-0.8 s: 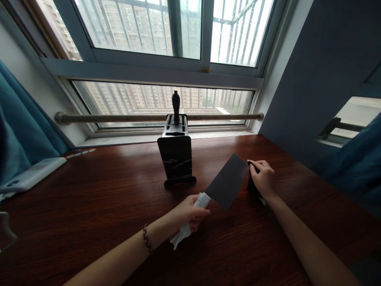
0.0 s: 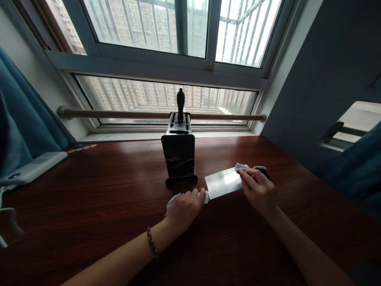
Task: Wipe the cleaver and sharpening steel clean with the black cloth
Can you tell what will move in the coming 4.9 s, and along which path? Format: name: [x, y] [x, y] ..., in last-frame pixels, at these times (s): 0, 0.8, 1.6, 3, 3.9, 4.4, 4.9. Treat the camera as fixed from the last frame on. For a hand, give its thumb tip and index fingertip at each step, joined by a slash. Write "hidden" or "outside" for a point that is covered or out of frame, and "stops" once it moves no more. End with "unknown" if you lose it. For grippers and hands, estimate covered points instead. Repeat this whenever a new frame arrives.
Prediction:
black cloth with white backing: [250, 170] [235, 186] [216, 194] [262, 221] [243, 189] [227, 190] [227, 189]
left hand: [194, 197]/[202, 193] [195, 198]/[201, 193] [198, 200]/[203, 196] [197, 199]/[202, 197] [198, 201]/[203, 198] stops
right hand: [244, 179]/[239, 170] [237, 185]/[235, 186] [219, 201]/[213, 199] [244, 181]/[244, 187] [225, 196]/[215, 195] [224, 193]/[221, 187] [219, 200]/[209, 191]

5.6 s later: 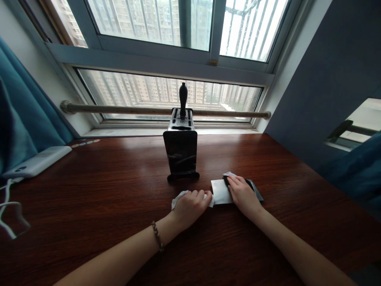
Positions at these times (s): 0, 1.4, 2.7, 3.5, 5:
cleaver with white-wrapped handle: [219, 192] [219, 191] [218, 191] [216, 185] [220, 176]
black cloth with white backing: [233, 180] [249, 213] [229, 187] [219, 191] [281, 163]
left hand: [201, 198]/[206, 196] [200, 198]/[206, 195] [201, 198]/[206, 194] [202, 198]/[206, 194] [199, 191]/[205, 188]
right hand: [231, 186]/[227, 178] [240, 190]/[242, 189] [231, 186]/[228, 185] [222, 199]/[214, 195] [296, 159]/[296, 154]

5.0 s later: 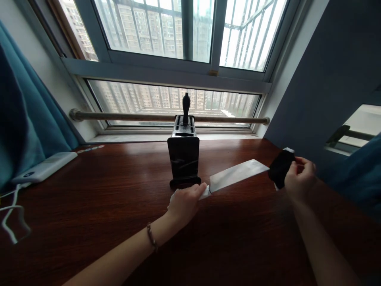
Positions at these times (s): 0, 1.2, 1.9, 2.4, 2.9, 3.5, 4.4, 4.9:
cleaver with white-wrapped handle: [221, 180] [225, 182] [221, 193] stops
black cloth with white backing: [281, 168] [222, 192] [230, 179] [234, 176] [223, 183] [243, 176] [222, 190] [247, 178]
left hand: [201, 195]/[207, 193] [217, 210]/[212, 206] stops
right hand: [295, 164]/[295, 158] [224, 205]/[215, 197] [232, 186]/[227, 175] [236, 185]/[229, 176] [227, 193]/[217, 184] [245, 179]/[240, 171] [228, 199]/[218, 192] [249, 179]/[245, 172]

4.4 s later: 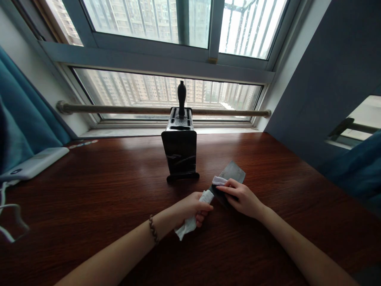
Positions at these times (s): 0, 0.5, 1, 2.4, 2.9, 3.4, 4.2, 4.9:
cleaver with white-wrapped handle: [221, 192] [221, 189] [223, 180] [223, 181] [221, 189] [224, 179] [220, 186] [221, 185]
black cloth with white backing: [220, 186] [246, 173] [219, 185] [221, 191] [243, 173] [217, 188] [239, 169] [256, 184]
right hand: [227, 195]/[216, 188] [248, 174]/[244, 167] [223, 196]/[214, 188] [225, 204]/[216, 196] [245, 175]/[242, 170] [221, 199]/[212, 190] [241, 174]/[237, 167] [255, 170]/[253, 165]

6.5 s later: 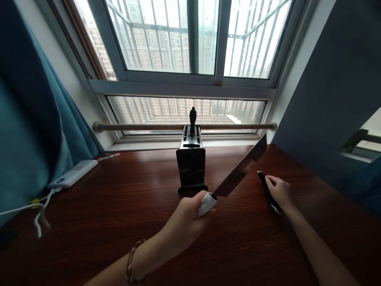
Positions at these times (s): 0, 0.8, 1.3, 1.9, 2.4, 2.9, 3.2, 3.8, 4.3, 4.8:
cleaver with white-wrapped handle: [228, 185] [141, 64] [152, 76] [163, 83] [162, 65] [174, 75] [173, 82] [174, 86] [177, 90] [183, 101]
black cloth with white backing: [268, 193] [262, 196] [260, 195] stops
left hand: [215, 212]/[211, 214] [135, 105]/[131, 109] [137, 92]/[131, 95] [145, 94]/[146, 90] [137, 48]/[142, 60] [156, 54]/[158, 67] [153, 61]/[155, 70] [155, 64]/[156, 73] [162, 70]/[161, 75] [175, 85]/[173, 86]
right hand: [267, 178]/[265, 177] [257, 184]/[253, 182] stops

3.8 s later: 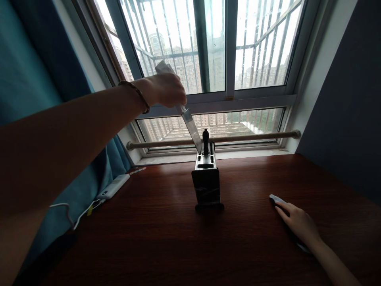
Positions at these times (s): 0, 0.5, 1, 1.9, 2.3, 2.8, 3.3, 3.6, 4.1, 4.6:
cleaver with white-wrapped handle: [188, 119] [191, 123] [196, 131] [199, 145] [199, 141] stops
sharpening steel with black handle: [205, 142] [205, 142] [205, 142] [205, 142] [205, 142] [206, 141] [204, 134] [202, 131] [196, 98] [284, 183]
left hand: [173, 100]/[174, 107] [178, 104]/[177, 108] [190, 112]/[188, 115] [197, 135]/[196, 138] [193, 135]/[202, 133] [206, 143]/[205, 137] [202, 122]/[204, 118] [198, 114]/[198, 110] [188, 55]/[182, 60] [227, 168]/[228, 169]

